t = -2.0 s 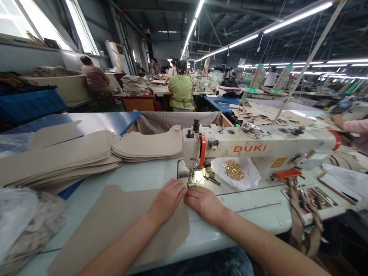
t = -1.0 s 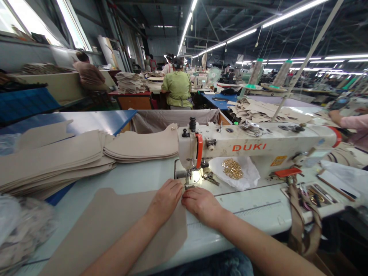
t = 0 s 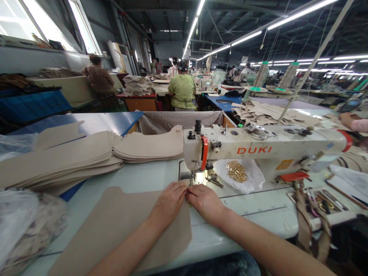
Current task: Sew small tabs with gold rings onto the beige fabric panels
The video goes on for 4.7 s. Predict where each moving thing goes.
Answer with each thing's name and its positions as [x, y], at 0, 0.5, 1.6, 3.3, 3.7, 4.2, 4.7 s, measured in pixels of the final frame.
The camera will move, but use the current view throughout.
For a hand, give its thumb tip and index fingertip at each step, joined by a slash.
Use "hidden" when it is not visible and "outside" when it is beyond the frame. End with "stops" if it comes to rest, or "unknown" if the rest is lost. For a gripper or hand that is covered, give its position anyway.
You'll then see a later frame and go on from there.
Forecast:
beige fabric panel: [125, 226] [138, 214] [144, 207] [145, 203] [145, 205] [121, 238] [62, 198]
left hand: [186, 190]/[190, 191] [192, 185]/[196, 185] [195, 179]/[197, 182] [192, 181]/[196, 179] [193, 181]/[196, 178] [180, 209]/[185, 194] [79, 198]/[88, 172]
right hand: [187, 200]/[187, 199] [193, 195]/[194, 194] [197, 187]/[195, 187] [194, 190]/[194, 189] [195, 189]/[193, 188] [186, 213]/[185, 213] [189, 208]/[182, 201]

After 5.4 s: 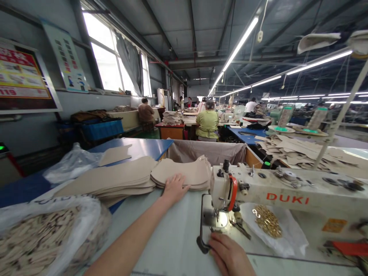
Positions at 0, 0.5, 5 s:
beige fabric panel: [112, 175] [109, 176] [169, 247]
left hand: [188, 186]/[185, 178] [137, 181]/[133, 175] [191, 224]/[193, 219]
right hand: [213, 251]/[205, 245] [214, 254]/[206, 246] [252, 206]/[251, 206]

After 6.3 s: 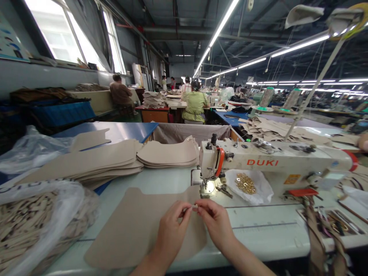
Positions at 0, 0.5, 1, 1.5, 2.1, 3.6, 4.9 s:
small beige fabric tab: [191, 207] [193, 205] [193, 208] [194, 215] [193, 223] [198, 214] [197, 198]
small gold ring: [195, 207] [197, 205] [198, 208] [197, 214] [195, 222] [201, 215] [201, 199]
left hand: [190, 208]/[193, 212] [194, 209]/[196, 212] [193, 203]/[193, 205] [200, 214]/[196, 215] [189, 226]/[190, 221] [195, 215]/[196, 217] [192, 201]/[196, 192]
right hand: [198, 208]/[194, 205] [200, 207]/[193, 204] [198, 209]/[199, 209] [196, 214]/[199, 213] [188, 228]/[194, 221] [201, 217]/[201, 216] [198, 200]/[201, 201]

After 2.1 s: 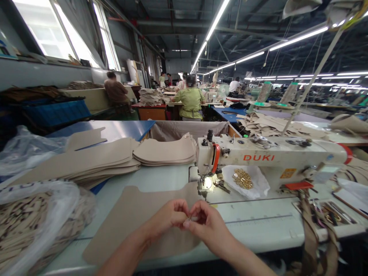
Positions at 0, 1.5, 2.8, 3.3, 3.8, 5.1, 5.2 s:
small beige fabric tab: [189, 219] [194, 211] [194, 195] [195, 188] [196, 187] hidden hidden
small gold ring: [191, 219] [198, 211] [198, 195] hidden hidden hidden hidden
left hand: [186, 223]/[187, 218] [192, 212]/[192, 214] [189, 198]/[193, 189] [194, 193]/[197, 199] [194, 193]/[197, 199] [196, 192]/[198, 197] [197, 192]/[198, 197]
right hand: [184, 225]/[191, 218] [197, 213]/[198, 212] [195, 197]/[198, 197] [197, 195]/[199, 196] [196, 192]/[199, 194] [198, 206]/[196, 204] [198, 206]/[196, 204]

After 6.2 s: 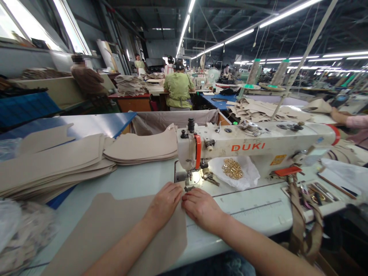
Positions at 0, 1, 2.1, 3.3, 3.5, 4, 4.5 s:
beige fabric panel: [118, 233] [116, 234] [138, 208] stops
left hand: [182, 191]/[184, 197] [180, 192]/[184, 195] [190, 177]/[192, 180] [184, 185]/[192, 182] [183, 185]/[191, 181] [184, 183]/[191, 179] [185, 181]/[191, 181]
right hand: [183, 206]/[183, 209] [182, 204]/[183, 205] [193, 188]/[193, 188] [191, 193]/[191, 193] [191, 192]/[192, 192] [192, 190]/[191, 189] [191, 190]/[190, 189]

